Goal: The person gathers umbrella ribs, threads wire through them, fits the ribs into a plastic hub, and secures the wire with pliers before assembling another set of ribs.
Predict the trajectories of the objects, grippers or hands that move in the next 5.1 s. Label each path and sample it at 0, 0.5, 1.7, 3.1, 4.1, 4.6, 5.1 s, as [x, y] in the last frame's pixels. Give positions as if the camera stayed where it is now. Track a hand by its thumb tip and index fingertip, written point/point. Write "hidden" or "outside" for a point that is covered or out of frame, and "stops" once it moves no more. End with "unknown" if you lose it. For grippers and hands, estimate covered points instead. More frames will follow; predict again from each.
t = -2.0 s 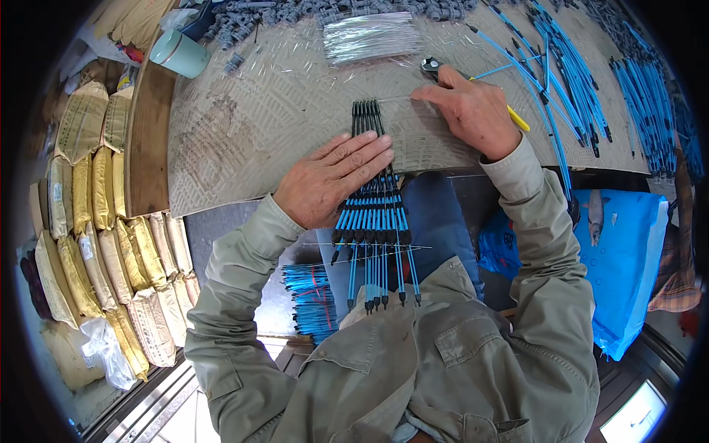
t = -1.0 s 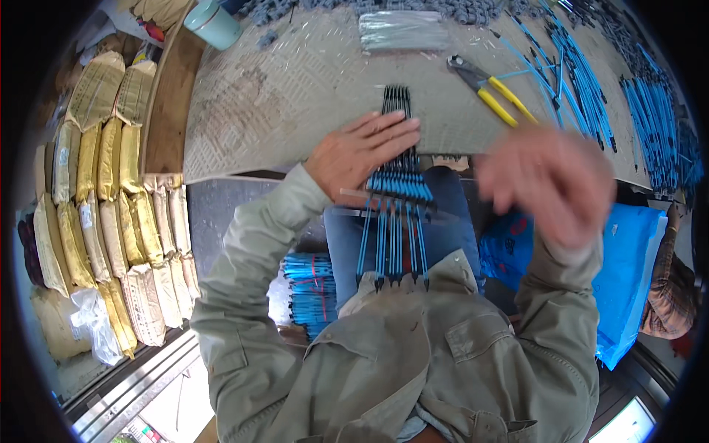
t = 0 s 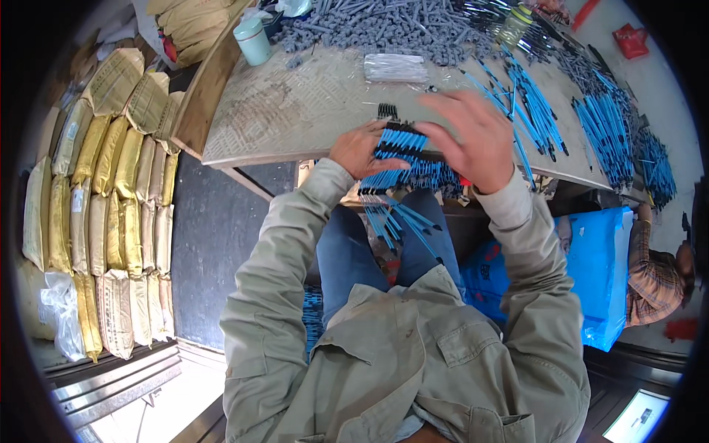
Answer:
bundle of blue and black umbrella ribs: [394, 172] [394, 167] [430, 228] [440, 234] stops
gray plastic umbrella hub: [294, 63] [294, 63] [287, 68] [412, 183] [417, 183] [410, 186] [414, 189]
thin metal tie wire: [388, 105] [390, 106] [435, 190] [443, 191] [442, 192] [438, 193] [436, 197]
left hand: [406, 172]/[400, 135] [405, 169]/[400, 132] [292, 75]/[293, 59] [404, 183]/[407, 170] [421, 209]/[410, 178] [415, 199]/[402, 177] [416, 205]/[410, 181]
right hand: [433, 132]/[437, 117] [386, 151]/[380, 131] [422, 215]/[410, 213] [433, 220]/[418, 210] [429, 224]/[419, 214] [427, 222]/[416, 215] [432, 216]/[431, 197]

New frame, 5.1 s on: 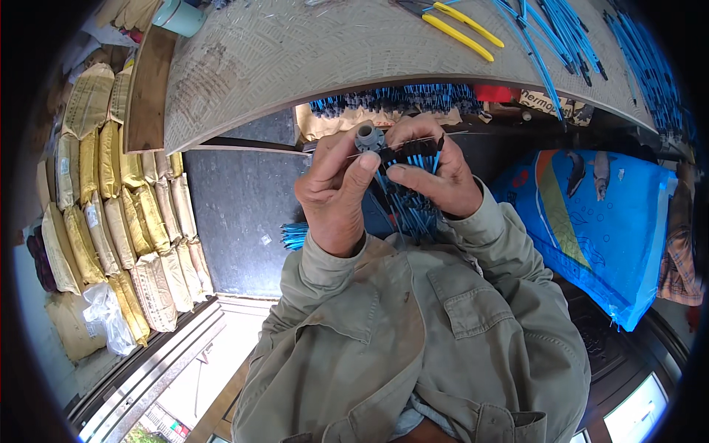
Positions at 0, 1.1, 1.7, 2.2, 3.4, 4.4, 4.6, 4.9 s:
bundle of blue and black umbrella ribs: [410, 197] [410, 212] [415, 228] [417, 238] [413, 230] [404, 190] [412, 192] [405, 201]
gray plastic umbrella hub: [369, 137] [370, 169] [373, 190] [376, 205] [405, 159] [363, 129] [371, 133] [363, 142]
thin metal tie wire: [401, 144] [414, 153] [409, 162] [413, 185] [436, 184] [392, 123] [394, 121] [388, 134]
left hand: [370, 162]/[361, 127] [364, 192]/[366, 154] [358, 204]/[376, 169] [371, 217]/[385, 191] [409, 195]/[410, 140] [374, 154]/[374, 121] [379, 155]/[380, 124] [380, 156]/[377, 127]
right hand: [397, 172]/[396, 145] [403, 186]/[400, 168] [400, 211]/[389, 188] [405, 224]/[399, 204] [408, 185]/[424, 177] [394, 154]/[383, 133] [396, 158]/[382, 139] [387, 168]/[384, 133]

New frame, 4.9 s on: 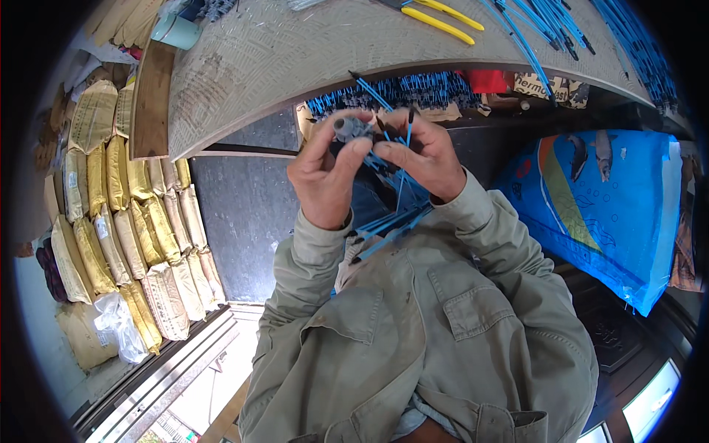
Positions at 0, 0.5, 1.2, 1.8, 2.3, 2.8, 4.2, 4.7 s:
bundle of blue and black umbrella ribs: [397, 186] [403, 150] [389, 147] [395, 158] [396, 161] [399, 157] [386, 172] [378, 176]
gray plastic umbrella hub: [349, 130] [363, 85] [345, 103] [350, 112] [356, 126] [344, 125] [331, 139] [337, 142]
thin metal tie wire: [374, 122] [388, 81] [369, 93] [379, 103] [389, 116] [379, 112] [355, 131] [358, 129]
left hand: [367, 141]/[362, 115] [380, 101]/[371, 86] [362, 116]/[354, 99] [366, 128]/[357, 106] [372, 143]/[363, 117] [363, 140]/[357, 113] [338, 152]/[342, 123] [351, 155]/[350, 127]
right hand: [377, 155]/[372, 123] [404, 189]/[418, 139] [415, 145]/[414, 132] [405, 128]/[401, 127] [409, 121]/[408, 124] [400, 116]/[397, 118] [375, 161]/[367, 139] [382, 165]/[369, 119]

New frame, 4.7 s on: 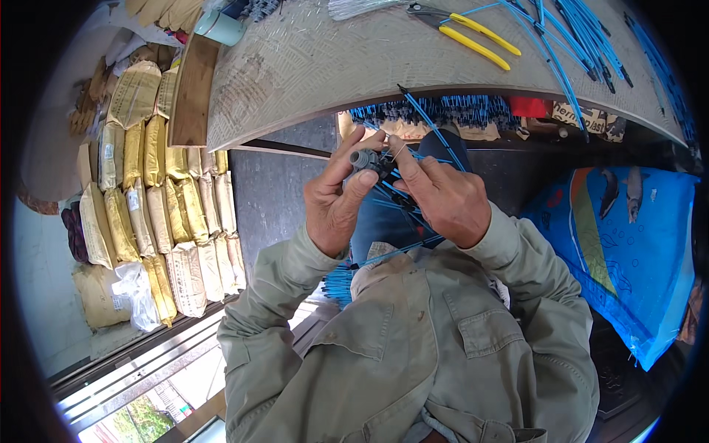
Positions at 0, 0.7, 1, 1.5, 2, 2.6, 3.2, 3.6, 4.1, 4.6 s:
bundle of blue and black umbrella ribs: [401, 197] [401, 201] [410, 201] [428, 209] [423, 220] [420, 229] [422, 222] [422, 226] [423, 207] [400, 233]
gray plastic umbrella hub: [364, 159] [354, 190] [374, 196] [402, 196] [387, 215] [386, 213] [386, 211] [383, 216] [385, 216] [348, 206]
thin metal tie wire: [387, 148] [384, 186] [403, 190] [435, 197] [417, 217] [406, 203] [418, 201] [418, 201] [411, 207] [379, 197]
left hand: [376, 174]/[379, 146] [365, 202]/[375, 171] [398, 215]/[390, 174] [434, 221]/[413, 174] [403, 235]/[407, 192] unknown
right hand: [407, 185]/[397, 141] [402, 217]/[404, 188] [416, 224]/[415, 199] [441, 219]/[432, 206] [431, 230]/[432, 212] [436, 222]/[422, 209] [439, 223]/[427, 206] [447, 222]/[425, 204] [437, 229]/[436, 215] [405, 216]/[417, 208]

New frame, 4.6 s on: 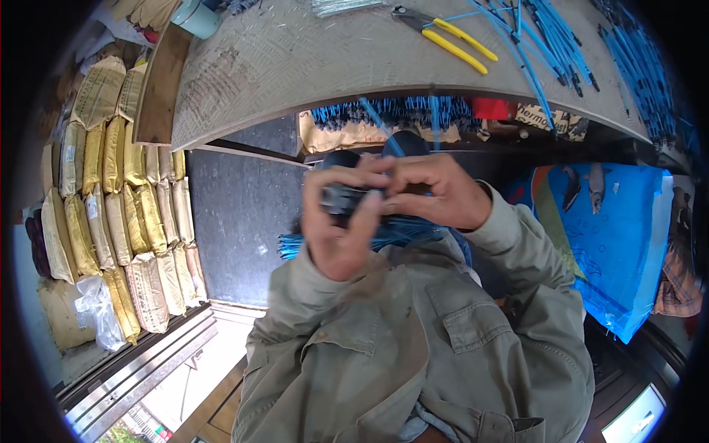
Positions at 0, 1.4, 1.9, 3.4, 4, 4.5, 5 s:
bundle of blue and black umbrella ribs: [388, 227] [299, 211] [293, 217] [300, 234] [299, 225] [306, 233] [300, 224]
gray plastic umbrella hub: [336, 199] [287, 223] [285, 229] [283, 243] [287, 238] [308, 243] [296, 224]
yellow-handled pliers: [442, 32] [340, 177] [327, 192] [310, 245] [337, 214] [354, 259] [336, 261]
thin metal tie wire: [366, 190] [306, 209] [305, 213] [300, 242] [311, 230] [334, 247] [314, 229]
left hand: [370, 198]/[353, 179] [306, 225]/[290, 208] [302, 236]/[286, 212] [319, 280]/[316, 225] [331, 263]/[308, 209] [325, 293]/[334, 223] [318, 285]/[338, 204]
right hand: [391, 210]/[401, 202] [354, 139]/[352, 140] [367, 173]/[367, 164] [409, 255]/[366, 232] [399, 192]/[375, 179] [416, 278]/[428, 289] [399, 264]/[408, 290]

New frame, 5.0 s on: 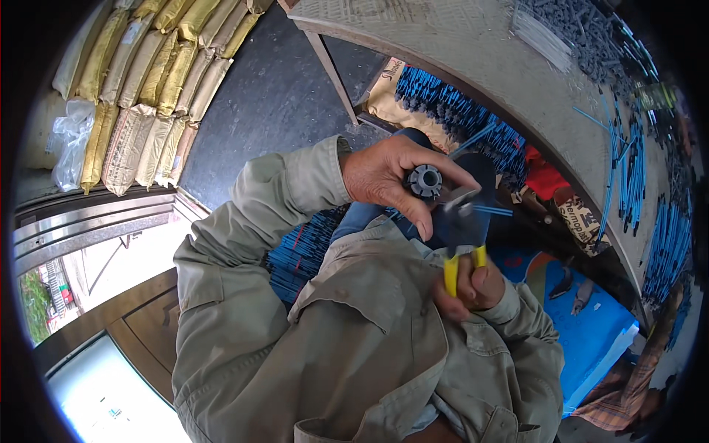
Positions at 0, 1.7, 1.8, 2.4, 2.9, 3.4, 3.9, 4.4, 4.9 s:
bundle of blue and black umbrella ribs: [430, 183] [401, 227] [399, 222] [387, 203] [387, 191] [377, 184] [379, 179] [390, 193] [387, 200]
gray plastic umbrella hub: [425, 181] [358, 281] [358, 276] [366, 200] [367, 188] [357, 174] [360, 167] [370, 188] [368, 197]
yellow-handled pliers: [463, 241] [460, 143] [450, 139] [495, 145] [480, 194] [468, 184] [465, 183] [463, 220] [452, 229]
thin metal tie wire: [443, 197] hidden hidden [392, 204] [396, 192] [387, 179] [388, 174] [395, 196] [393, 202]
left hand: [412, 251]/[475, 191] [405, 284]/[418, 228] [411, 280]/[419, 222] [408, 220]/[417, 197] [403, 199]/[403, 183] [400, 193]/[400, 174] [411, 208]/[408, 167] [410, 238]/[414, 178] [395, 258]/[416, 195]
right hand: [489, 270]/[468, 295] [439, 164]/[438, 146] [431, 163]/[429, 146] [480, 163]/[480, 146] [488, 169]/[490, 170] [478, 161]/[484, 156] [471, 159]/[471, 161] [485, 258]/[488, 205] [467, 265]/[480, 211]

